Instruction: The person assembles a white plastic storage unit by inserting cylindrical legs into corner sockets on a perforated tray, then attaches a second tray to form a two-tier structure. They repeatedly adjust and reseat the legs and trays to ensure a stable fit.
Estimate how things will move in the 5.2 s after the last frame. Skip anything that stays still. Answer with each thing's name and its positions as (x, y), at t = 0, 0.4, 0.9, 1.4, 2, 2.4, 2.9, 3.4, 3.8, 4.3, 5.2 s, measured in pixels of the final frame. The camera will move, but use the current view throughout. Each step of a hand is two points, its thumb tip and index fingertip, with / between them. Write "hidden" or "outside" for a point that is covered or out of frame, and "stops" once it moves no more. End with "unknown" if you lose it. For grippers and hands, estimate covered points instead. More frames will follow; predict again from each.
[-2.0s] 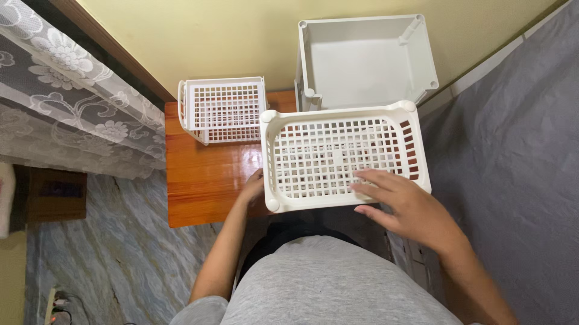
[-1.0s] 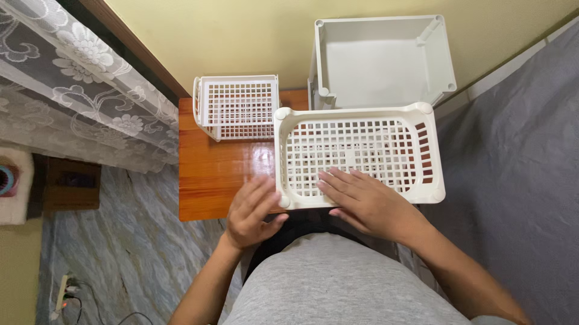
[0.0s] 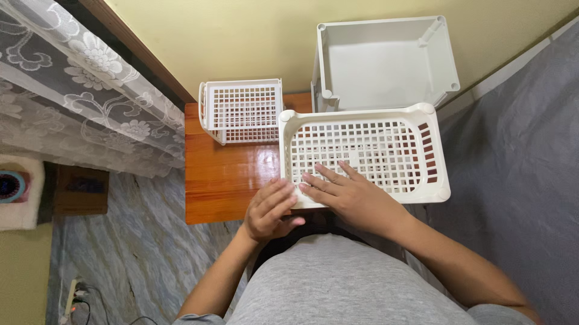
white three-tier perforated plastic rack: (354, 163) (357, 162) (358, 163) (359, 163) (357, 164) (354, 162) (356, 163) (356, 163) (356, 163) (357, 165) (312, 181)
left hand: (303, 213)/(292, 196) (294, 206)/(300, 189) (297, 203)/(310, 195) (296, 202)/(311, 196) (296, 202)/(310, 194) (293, 211)/(274, 178) (306, 211)/(296, 210) (304, 206)/(295, 209) (284, 204)/(282, 179) (290, 142)/(293, 128) (289, 135)/(295, 131)
right hand: (328, 203)/(301, 186) (330, 213)/(314, 190) (337, 211)/(318, 191) (337, 210)/(318, 192) (336, 209)/(316, 191) (333, 213)/(321, 192) (341, 209)/(331, 192) (340, 209)/(332, 192) (345, 207)/(331, 192) (347, 224)/(336, 193) (369, 229)/(353, 203)

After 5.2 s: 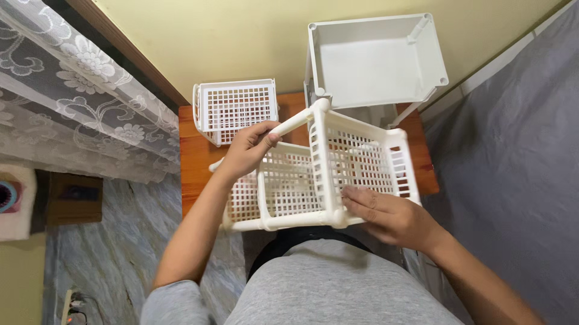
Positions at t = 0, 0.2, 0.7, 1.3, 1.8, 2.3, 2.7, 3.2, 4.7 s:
white three-tier perforated plastic rack: (303, 181) (286, 180) (273, 184) (273, 177) (272, 171) (271, 173) (269, 174) (270, 174) (273, 176)
left hand: (279, 136)/(285, 131) (281, 137)/(284, 130) (295, 144)/(291, 139) (301, 144)/(294, 140) (302, 133)/(316, 121) (304, 136)/(305, 126) (295, 133)/(290, 135) (297, 133)/(292, 135) (300, 134)/(293, 138)
right hand: (361, 227)/(344, 202) (370, 221)/(355, 184) (349, 162)/(349, 131) (347, 154)/(352, 125) (342, 148)/(350, 117) (338, 150)/(346, 119) (336, 148)/(341, 122) (337, 147)/(338, 123) (340, 149)/(337, 128)

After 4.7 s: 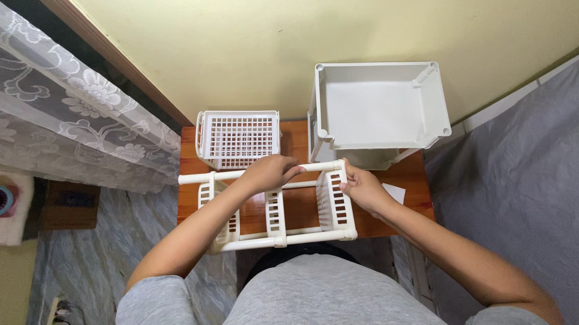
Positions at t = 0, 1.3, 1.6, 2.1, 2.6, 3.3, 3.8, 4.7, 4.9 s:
right hand: (341, 185)/(340, 164) (361, 155)/(341, 162) (358, 157)/(341, 162) (374, 159)/(343, 164) (355, 161)/(337, 167) (348, 163)/(333, 185) (347, 153)/(342, 174) (340, 157)/(348, 178) (343, 157)/(352, 179)

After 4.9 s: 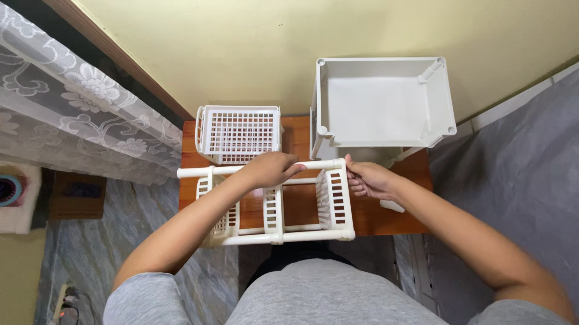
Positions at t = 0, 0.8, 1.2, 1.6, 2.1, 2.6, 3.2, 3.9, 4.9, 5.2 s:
white three-tier perforated plastic rack: (272, 204) (272, 195) (272, 196) (272, 195) (272, 196) (272, 197) (271, 201) (274, 209) (274, 220) (274, 219)
left hand: (304, 167)/(291, 170) (317, 237)/(301, 228) (319, 238)/(303, 229) (320, 239)/(304, 229) (321, 239)/(306, 228) (324, 239)/(302, 231) (311, 166)/(311, 158) (318, 175)/(310, 169) (319, 181)/(305, 181) (318, 182)/(305, 181)
right hand: (346, 153)/(355, 177) (371, 179)/(332, 176) (368, 177)/(325, 178) (365, 176)/(321, 185) (364, 176)/(321, 183) (353, 175)/(320, 182) (333, 187)/(324, 190) (355, 149)/(339, 163) (342, 152)/(328, 163) (342, 152)/(326, 163)

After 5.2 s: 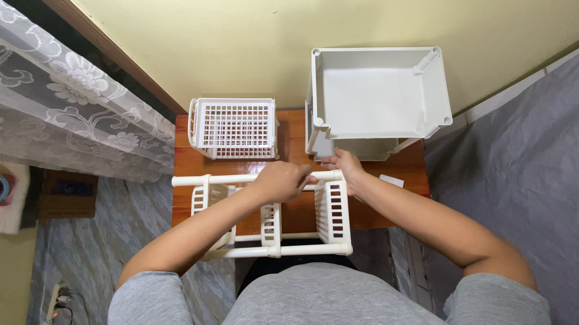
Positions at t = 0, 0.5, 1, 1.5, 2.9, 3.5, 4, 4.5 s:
white three-tier perforated plastic rack: (271, 218) (270, 218) (271, 217) (271, 216) (276, 215) (277, 221) (281, 216) (285, 213)
left hand: (314, 179)/(301, 179) (315, 178)/(302, 178) (315, 179)/(303, 178) (315, 179)/(308, 174) (255, 185)/(246, 182) (256, 199)/(244, 192) (258, 221)/(243, 214) (230, 170)/(217, 161)
right hand: (338, 149)/(322, 161) (337, 150)/(321, 161) (336, 149)/(318, 161) (335, 146)/(317, 161) (334, 163)/(321, 173) (342, 171)/(330, 181) (345, 189)/(335, 189) (346, 189)/(337, 188)

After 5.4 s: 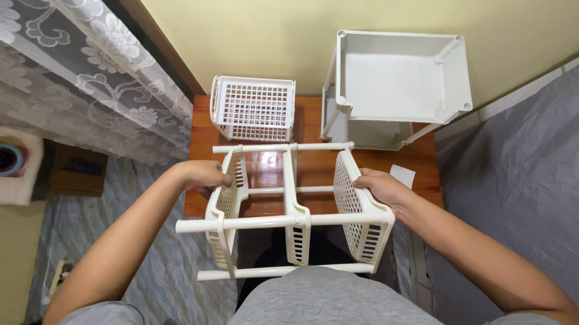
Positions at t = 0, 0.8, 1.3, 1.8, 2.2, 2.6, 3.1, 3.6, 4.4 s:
white three-tier perforated plastic rack: (295, 204) (300, 196) (315, 183) (315, 171) (312, 179) (304, 180) stops
left hand: (230, 183)/(232, 187) (217, 191)/(218, 163) (225, 205)/(199, 151) (238, 223)/(214, 192) (249, 223)/(237, 208) (248, 215)/(242, 203) (251, 212)/(245, 201) (253, 210)/(244, 198) (319, 207)/(323, 181)
right hand: (353, 183)/(342, 176) (388, 210)/(381, 181) (409, 228)/(416, 190) (394, 230)/(396, 222) (373, 228)/(373, 219) (363, 221)/(361, 211) (359, 217)/(356, 207) (355, 216)/(356, 209) (392, 159)/(378, 159)

